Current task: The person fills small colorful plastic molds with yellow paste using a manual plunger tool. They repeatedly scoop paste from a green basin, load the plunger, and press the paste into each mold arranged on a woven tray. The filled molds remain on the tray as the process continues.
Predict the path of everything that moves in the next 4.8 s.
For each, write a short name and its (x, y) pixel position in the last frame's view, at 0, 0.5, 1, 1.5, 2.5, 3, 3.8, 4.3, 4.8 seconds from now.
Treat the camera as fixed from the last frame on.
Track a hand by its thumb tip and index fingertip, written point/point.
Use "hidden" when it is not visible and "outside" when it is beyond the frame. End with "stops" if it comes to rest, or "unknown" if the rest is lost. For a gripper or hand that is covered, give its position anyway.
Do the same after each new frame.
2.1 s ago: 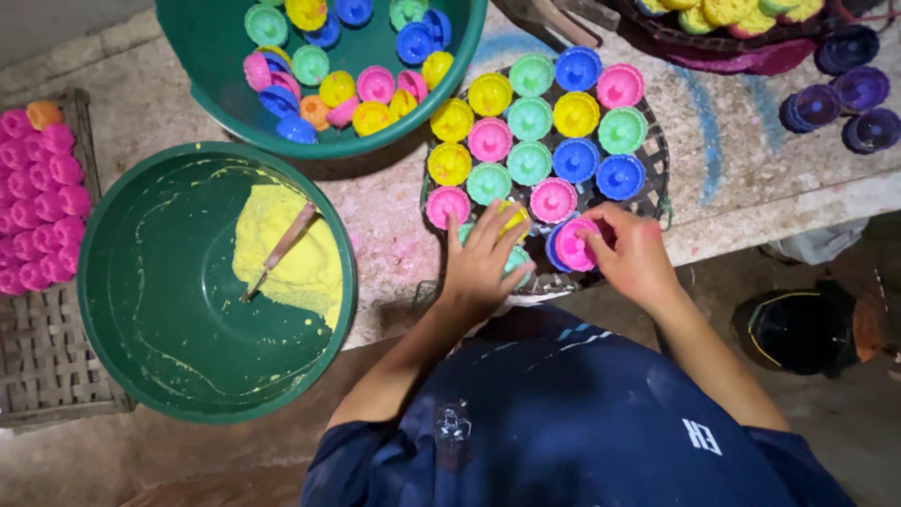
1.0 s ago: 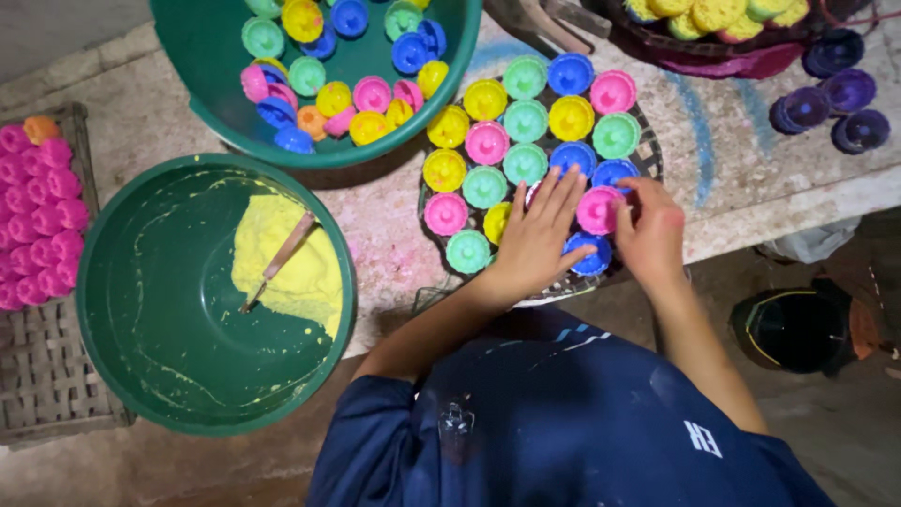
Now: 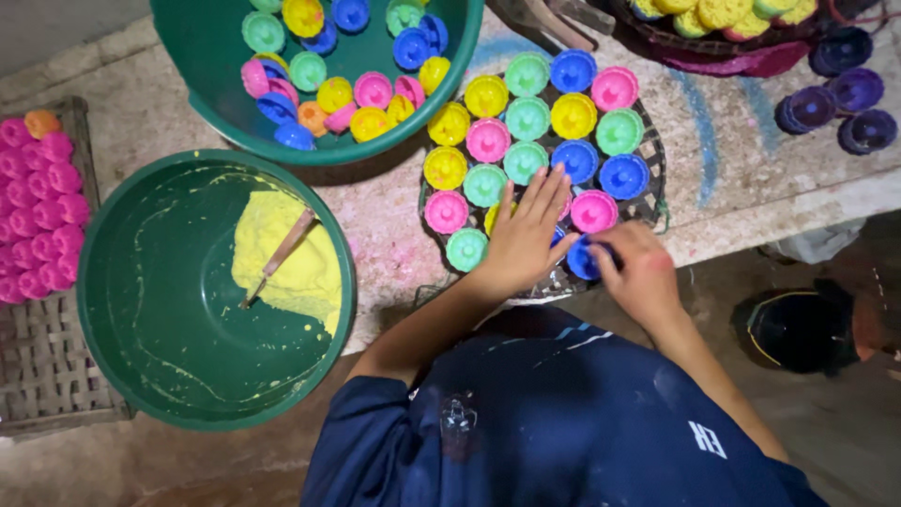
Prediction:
pink plastic mold: (593, 211) (577, 194) (588, 198) stops
pink plastic mold: hidden hidden hidden (338, 109) (538, 306) (543, 279) stops
pink plastic mold: (372, 90) (372, 90) (365, 78) (346, 43) (448, 185) (478, 198) (520, 200) (626, 198) (690, 145)
yellow plastic mold: (335, 94) (335, 94) (349, 85) (356, 79) (494, 217) (522, 234) (608, 231) (631, 221) (631, 221)
yellow plastic mold: (369, 124) (369, 124) (369, 124) (357, 93) (470, 215) (499, 234) (527, 242) (463, 193) (355, 114)
left hand: (576, 237)/(564, 176) (587, 260)/(567, 185) (382, 101)/(369, 40) (364, 71)/(348, 35) (458, 204)/(470, 186) (491, 221)/(502, 200) (530, 234)/(537, 201) (477, 203)/(456, 144) (584, 167)/(593, 107)
right hand: (595, 247)/(597, 235) (577, 205)/(579, 190) (609, 194)/(612, 179) (597, 186)/(597, 171) (545, 286)/(549, 270) (527, 280)/(546, 241) (626, 229)/(636, 207) (631, 200)/(631, 177) (708, 141)/(711, 126)

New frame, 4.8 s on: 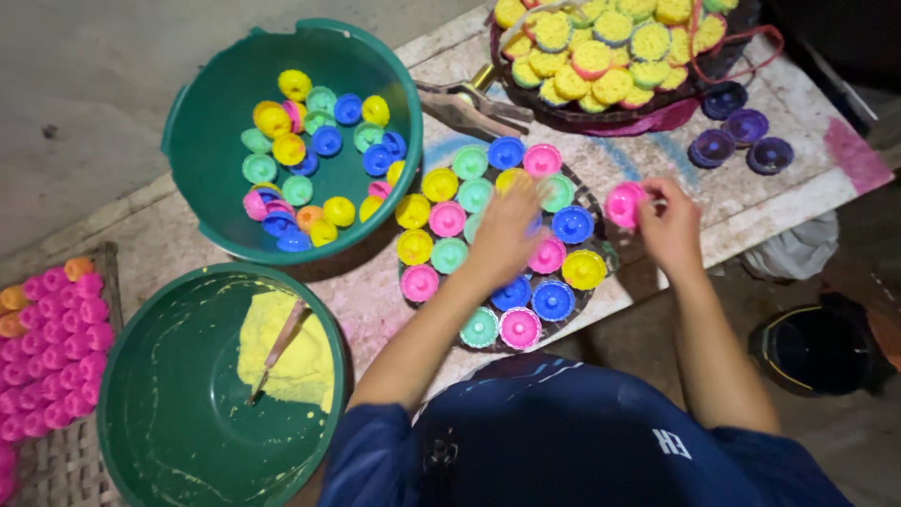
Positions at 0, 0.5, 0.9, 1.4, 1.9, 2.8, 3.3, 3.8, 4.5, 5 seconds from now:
wooden plunger press: (467, 110) (467, 110) (467, 110) (467, 110) (467, 110) (532, 40) (471, 188) (429, 247) stops
pink plastic mold: (626, 206) (602, 191) (609, 184) (319, 193) stops
left hand: (536, 231)/(533, 183) (579, 251)/(567, 190) (573, 254)/(555, 192) (457, 265)/(418, 227) (495, 268)/(449, 229) (453, 344)/(416, 322) (440, 249)/(420, 210) (368, 210)/(386, 220) (377, 218)/(392, 229) (379, 210)/(392, 223)
right hand: (643, 201)/(642, 189) (619, 179)/(619, 173) (622, 169)/(620, 163) (460, 146)/(447, 103) (510, 181)/(500, 136) (533, 19)/(536, 39) (569, 195)/(556, 240) (509, 227)/(548, 271) (495, 250)/(516, 263) (490, 245)/(509, 257)

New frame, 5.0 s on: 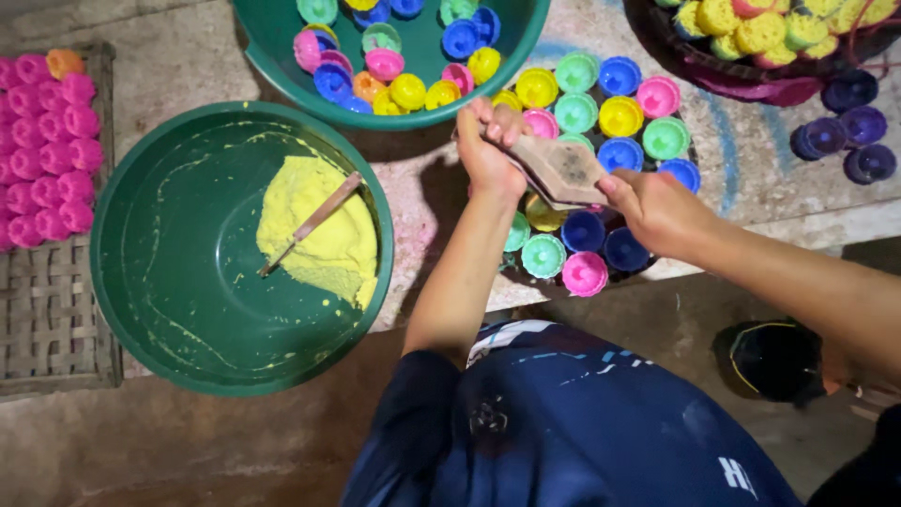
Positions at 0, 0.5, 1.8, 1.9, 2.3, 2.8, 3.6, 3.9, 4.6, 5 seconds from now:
wooden plunger press: (560, 169) (585, 156) outside hidden outside outside outside (26, 502) outside outside
wooden-handled spatula: (313, 221) (313, 221) (313, 221) (313, 221) (313, 221) (313, 221) (413, 315) (391, 346) (378, 349) (350, 351)
left hand: (475, 104)/(485, 124) (495, 89)/(502, 111) (667, 298)/(676, 275) (658, 360)/(676, 333) (403, 436)/(426, 414) (202, 481)/(226, 441) (206, 405)/(131, 402) (211, 406)/(166, 397) (200, 405)/(137, 400) (171, 412)/(96, 408)
right hand: (608, 180)/(610, 198) (626, 167)/(633, 188) (719, 313)/(726, 237) (709, 358)/(702, 268) (548, 471)/(539, 418) (241, 256)/(181, 276) (455, 313)/(441, 299) (457, 351)/(443, 332) (417, 344)/(415, 334) (363, 349)/(362, 336)

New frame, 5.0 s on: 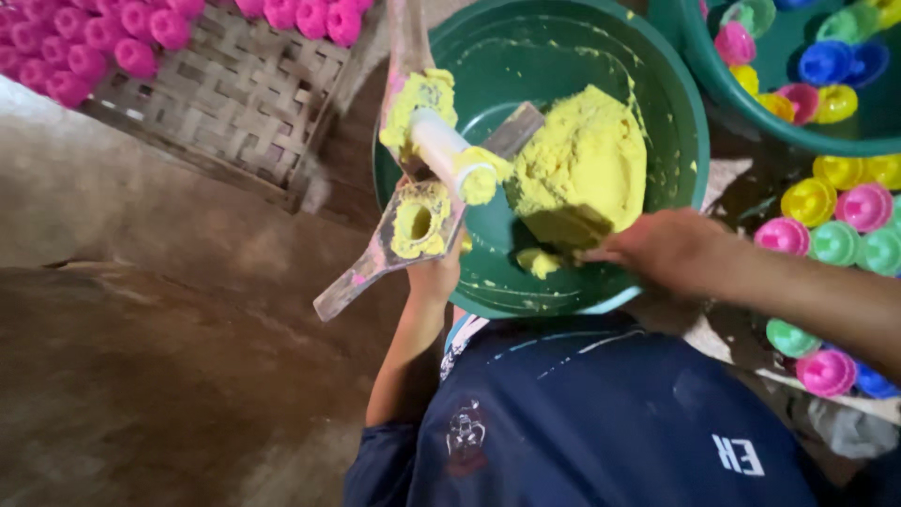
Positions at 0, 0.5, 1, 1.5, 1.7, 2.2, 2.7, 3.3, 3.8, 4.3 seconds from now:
wooden plunger press: (427, 194) (512, 189) (445, 131) (454, 106) (435, 96) (420, 117) (417, 106) (460, 85) (470, 94) (468, 97)
wooden-handled spatula: (584, 256) (565, 205) (522, 145) (518, 158) (506, 184) (591, 51) (631, 70) (548, 87) (572, 54) (557, 90)
left hand: (462, 208)/(422, 170) (515, 200)/(496, 134) (466, 147)/(432, 102) (467, 134)/(441, 91) (457, 136)/(425, 82) (429, 183)/(439, 146) (455, 146)/(450, 123) (503, 117)/(459, 52) (495, 136)/(479, 89) (507, 127)/(439, 51)
right hand: (618, 259)/(606, 251) (638, 215)/(596, 203) (596, 203)/(567, 155) (552, 198)/(541, 154) (569, 206)/(548, 164) (657, 85)/(623, 38) (669, 102)/(633, 87) (599, 140)/(576, 82) (613, 118)/(604, 55) (619, 136)/(595, 75)

